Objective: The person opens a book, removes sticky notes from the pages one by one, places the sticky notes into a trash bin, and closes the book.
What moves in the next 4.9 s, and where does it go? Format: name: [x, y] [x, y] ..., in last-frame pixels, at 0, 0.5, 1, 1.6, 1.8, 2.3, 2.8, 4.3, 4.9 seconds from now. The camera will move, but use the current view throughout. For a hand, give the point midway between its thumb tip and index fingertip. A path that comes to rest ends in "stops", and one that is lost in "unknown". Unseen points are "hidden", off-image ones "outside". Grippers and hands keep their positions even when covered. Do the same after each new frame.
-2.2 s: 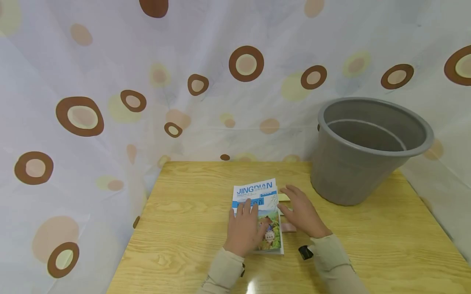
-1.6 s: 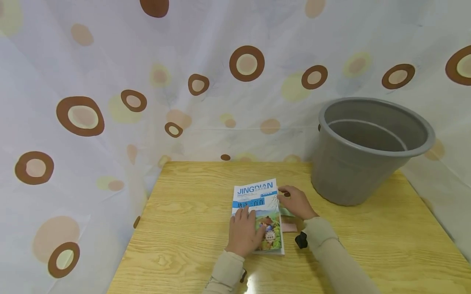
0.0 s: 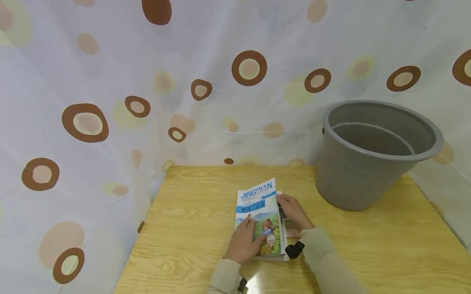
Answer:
illustrated paperback book: [260, 220] [253, 221] [246, 220] [246, 222] stops
left hand: [263, 223] [249, 207] [258, 217] [248, 218] [246, 218] [248, 218] [250, 220] [253, 226] [249, 227]
right hand: [279, 198] [253, 210] [240, 235] [240, 248] [245, 245] [255, 250] [261, 253] [263, 254] [265, 256]

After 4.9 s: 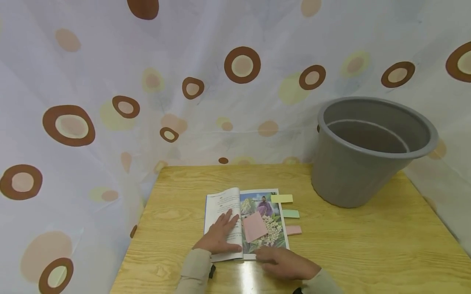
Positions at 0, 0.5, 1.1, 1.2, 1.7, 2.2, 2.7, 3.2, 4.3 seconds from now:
right hand: [262, 257] [286, 210] [290, 190] [290, 190] [289, 193] stops

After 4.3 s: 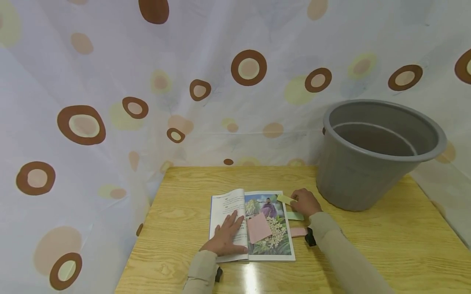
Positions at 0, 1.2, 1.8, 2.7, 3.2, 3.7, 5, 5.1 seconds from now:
narrow yellow sticky tab: [287, 200] [299, 156] [382, 134] [395, 138] [387, 143] hidden hidden hidden
right hand: [294, 199] [308, 159] [389, 139] [408, 139] [404, 140] [405, 141] [309, 187] [294, 196]

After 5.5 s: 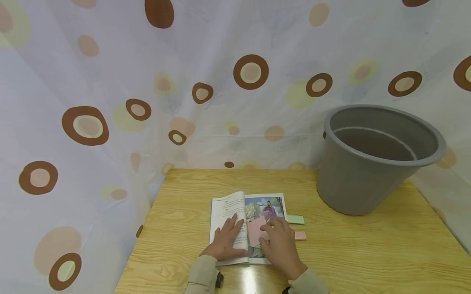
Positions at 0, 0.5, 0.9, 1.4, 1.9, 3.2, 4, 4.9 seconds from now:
square pink sticky note: [259, 231] [259, 231] [259, 231] [259, 230] [258, 230] [264, 224] [285, 195] [351, 156]
right hand: [265, 229] [266, 233] [266, 231] [267, 229] [268, 226] [278, 225] [301, 202] [364, 169]

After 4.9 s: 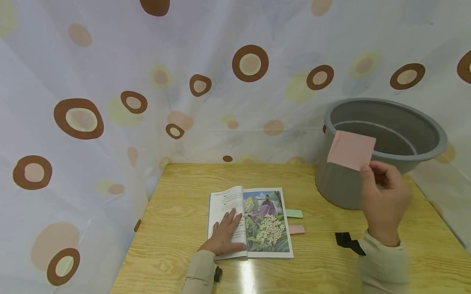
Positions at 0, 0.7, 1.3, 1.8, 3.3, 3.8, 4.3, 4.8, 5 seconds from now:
square pink sticky note: [352, 151] [406, 129] [397, 134] hidden hidden hidden hidden hidden hidden
right hand: [365, 164] [417, 140] [415, 141] [414, 144] [329, 197] [297, 214] [288, 210] [286, 208] [286, 207]

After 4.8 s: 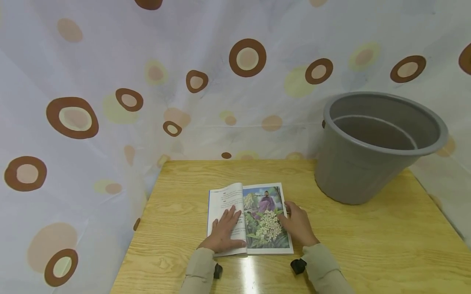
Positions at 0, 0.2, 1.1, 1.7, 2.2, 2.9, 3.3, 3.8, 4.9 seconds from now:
right hand: [286, 205] [286, 203] [286, 201] [289, 201] [255, 227] [245, 242] [246, 245] [249, 249] [254, 252]

